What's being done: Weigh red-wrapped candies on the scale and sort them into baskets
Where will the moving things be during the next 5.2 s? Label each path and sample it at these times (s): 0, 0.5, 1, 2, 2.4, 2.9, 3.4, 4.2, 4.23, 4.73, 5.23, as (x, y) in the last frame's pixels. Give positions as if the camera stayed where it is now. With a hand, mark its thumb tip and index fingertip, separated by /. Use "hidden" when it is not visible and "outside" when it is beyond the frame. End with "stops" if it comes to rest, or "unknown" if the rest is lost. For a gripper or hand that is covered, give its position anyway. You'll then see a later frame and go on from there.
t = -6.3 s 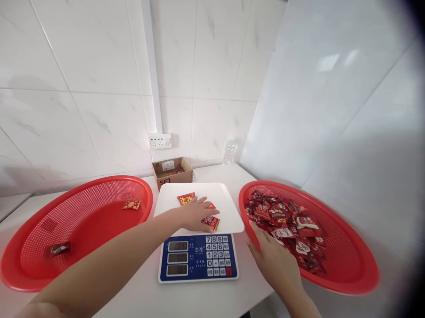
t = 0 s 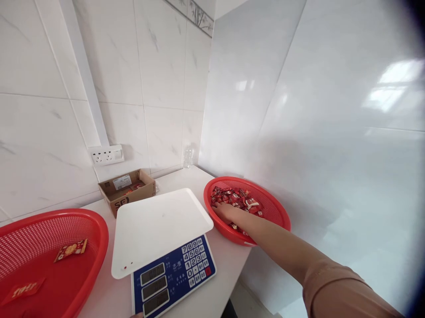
red candy with small print: hidden hidden (183, 237) (162, 222) (165, 218) (165, 218) (162, 210) (160, 211) (160, 211) (160, 211) (161, 208)
red candy with white dots: hidden hidden (173, 247) outside outside (172, 234) (169, 228) (165, 218) stops
dark red candy with white characters: hidden hidden hidden (159, 316) outside outside outside (163, 300) (162, 300) (164, 243) (151, 231)

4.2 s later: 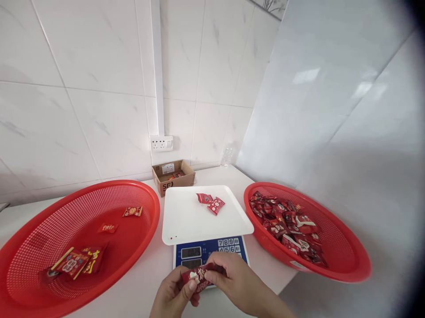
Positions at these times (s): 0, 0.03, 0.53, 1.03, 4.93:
dark red candy with white characters: (201, 276) (201, 276) (207, 228) (194, 212) (194, 212)
right hand: (208, 272)/(206, 281) (208, 273)/(206, 281) (213, 230)/(207, 231) (198, 214)/(201, 196) unknown

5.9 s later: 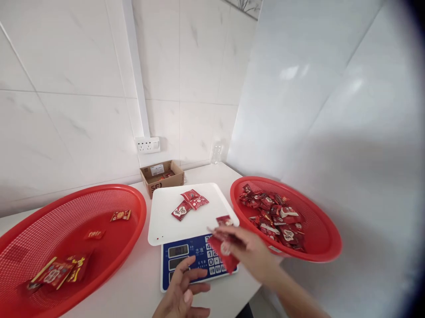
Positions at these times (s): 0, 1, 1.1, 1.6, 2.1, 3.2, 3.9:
small maroon candy: (225, 223) (193, 316) (192, 314) (204, 242) (203, 213) stops
dark red candy with white characters: hidden outside outside outside (178, 310) (184, 224) (184, 224)
bright red candy with round logo: (225, 251) outside outside outside outside outside (262, 228)
left hand: (186, 282)/(192, 256) outside outside (184, 305)/(189, 303) (185, 310)/(175, 282) outside outside
right hand: (224, 242)/(214, 228) outside outside (209, 250)/(202, 243) outside/(178, 293) outside (264, 226)/(264, 227)

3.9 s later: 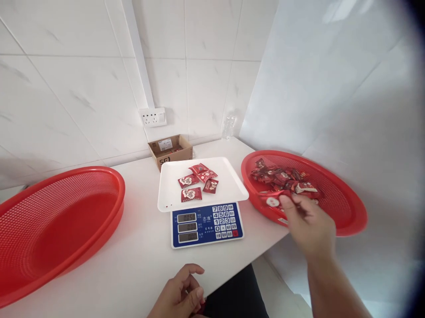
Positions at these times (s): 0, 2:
left hand: (203, 283)/(204, 275) (137, 195)/(131, 175)
right hand: (277, 198)/(276, 200) (252, 213)/(249, 214)

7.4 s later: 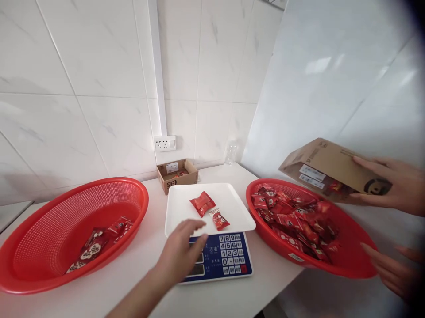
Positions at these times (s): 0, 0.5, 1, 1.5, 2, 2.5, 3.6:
small red and white candy: (219, 220) (219, 220) (219, 220) (217, 218) (219, 204) stops
left hand: (203, 233)/(205, 226) (204, 201)/(201, 195) (202, 212)/(210, 204) (204, 212)/(205, 209) (204, 211)/(207, 202) (186, 250)/(186, 237) (205, 256)/(205, 241)

